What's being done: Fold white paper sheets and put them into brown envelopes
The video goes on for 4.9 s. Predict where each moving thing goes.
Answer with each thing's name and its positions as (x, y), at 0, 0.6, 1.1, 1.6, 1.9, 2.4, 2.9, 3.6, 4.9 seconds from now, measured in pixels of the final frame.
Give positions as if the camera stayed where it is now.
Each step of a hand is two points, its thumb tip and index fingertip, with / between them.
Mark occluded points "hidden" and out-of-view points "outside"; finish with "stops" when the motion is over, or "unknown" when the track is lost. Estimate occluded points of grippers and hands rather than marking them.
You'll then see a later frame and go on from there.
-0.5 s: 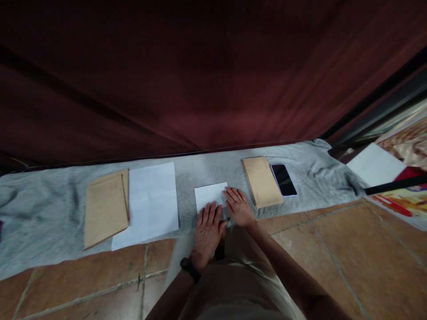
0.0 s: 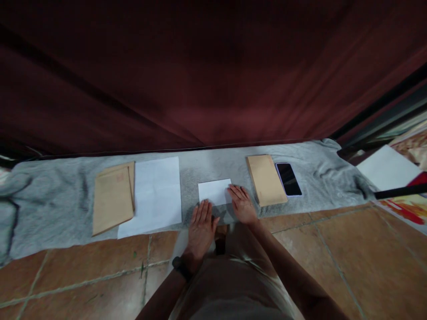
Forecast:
folded white paper sheet: (216, 193) (215, 193) (216, 193) (218, 194) (221, 189) (219, 181) (219, 194) stops
left hand: (217, 218)/(212, 203) (219, 197)/(213, 184) (216, 197)/(209, 184) (214, 198)/(209, 186) (231, 209)/(227, 190) (209, 188)/(214, 187) (209, 197)/(205, 190) (216, 207)/(218, 196) (212, 213)/(214, 202)
right hand: (235, 201)/(227, 190) (231, 200)/(227, 190) (227, 187)/(223, 180) (227, 185)/(224, 186) (232, 184)/(232, 188) (242, 183)/(239, 181) (234, 195)/(234, 198) (235, 197)/(237, 196) (238, 213)/(236, 214)

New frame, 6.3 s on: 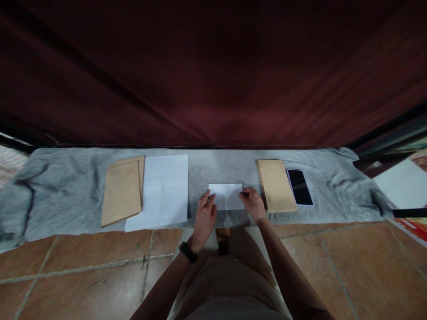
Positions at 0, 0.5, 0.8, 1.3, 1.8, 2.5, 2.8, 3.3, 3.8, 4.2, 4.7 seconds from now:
folded white paper sheet: (226, 196) (235, 189) (232, 188) (228, 189) stops
left hand: (213, 206)/(216, 197) (219, 219)/(224, 208) (215, 213)/(214, 200) (218, 209)/(220, 195) (223, 199)/(221, 187) (223, 194)/(223, 181) (223, 198)/(223, 185) (233, 214)/(232, 197) (231, 213)/(230, 197) (230, 216)/(228, 199) (222, 219)/(217, 201)
right hand: (241, 194)/(242, 194) (247, 187)/(247, 187) (245, 186)/(244, 187) (241, 185)/(241, 187) (240, 187)/(239, 187) (227, 192)/(226, 182) (232, 192)/(231, 181) (236, 193)/(234, 182) (229, 205)/(226, 193) (234, 209)/(230, 197) (238, 211)/(235, 198)

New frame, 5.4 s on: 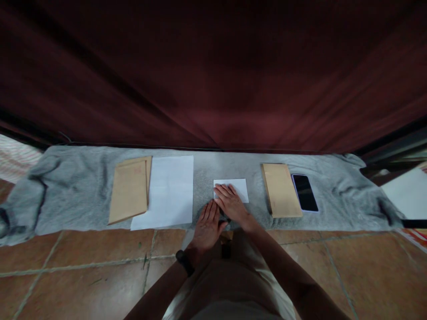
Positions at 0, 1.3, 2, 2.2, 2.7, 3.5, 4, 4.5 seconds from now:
brown envelope: (129, 190) (128, 189) (137, 183) (170, 185) (181, 187) (185, 186) (185, 187) (185, 192)
left hand: (225, 222)/(220, 205) (138, 203)/(108, 202) (149, 200)/(139, 204) (183, 197)/(177, 196) (198, 201)/(195, 203) (195, 204)/(202, 174) (197, 203)/(204, 174) (198, 204)/(202, 176)

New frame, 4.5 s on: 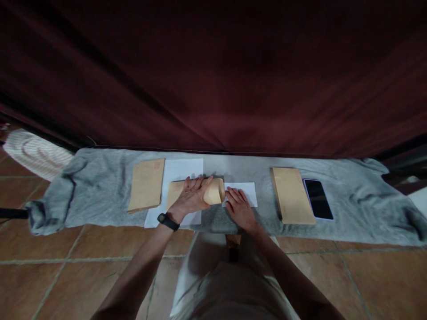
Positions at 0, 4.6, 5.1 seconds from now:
brown envelope: (195, 193) (236, 232) (234, 229)
left hand: (208, 206)/(211, 178) (217, 233)/(236, 217) (219, 241)/(236, 218)

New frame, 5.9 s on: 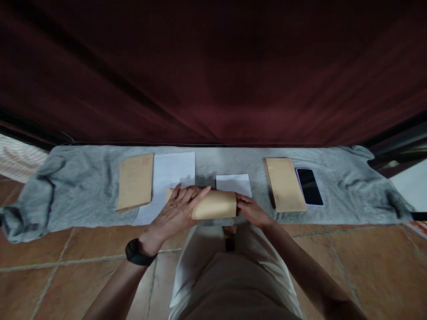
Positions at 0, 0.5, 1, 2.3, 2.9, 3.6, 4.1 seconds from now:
folded white paper sheet: (234, 185) (234, 185) (234, 185) (233, 185) (233, 186) (239, 188) (242, 194)
brown envelope: (202, 204) (194, 198) stops
left hand: (196, 214)/(209, 189) (188, 212)/(190, 182) (192, 212)/(195, 184) (206, 209)/(209, 180) stops
right hand: (230, 202)/(225, 201) (231, 199)/(226, 200) (228, 205)/(218, 203) (237, 189)/(235, 182) (244, 186)/(249, 181) (250, 189)/(248, 189) (257, 190)/(253, 190)

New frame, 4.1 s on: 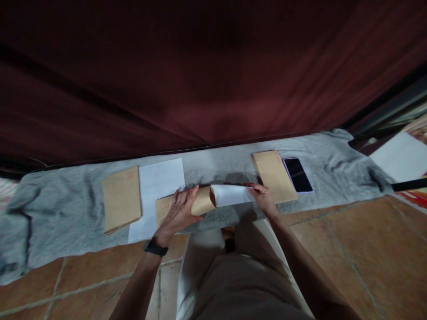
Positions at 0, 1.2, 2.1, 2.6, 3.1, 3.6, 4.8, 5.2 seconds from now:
folded white paper sheet: (232, 195) (224, 200) (231, 191) hidden hidden hidden hidden hidden
brown envelope: (186, 205) (193, 205) (201, 199) (204, 195) (223, 174) (216, 179) stops
left hand: (201, 215)/(198, 187) (205, 217)/(206, 188) (213, 212)/(218, 185) (213, 207)/(221, 184) (222, 205)/(209, 187) (214, 205)/(209, 191) (213, 208)/(215, 200) (222, 205)/(221, 193)
right hand: (247, 188)/(244, 188) (227, 198)/(228, 203) (228, 197)/(226, 200) (229, 194)/(231, 194) (235, 191)/(235, 194) (237, 201)/(237, 195) (232, 201)/(224, 196) (220, 194)/(212, 188)

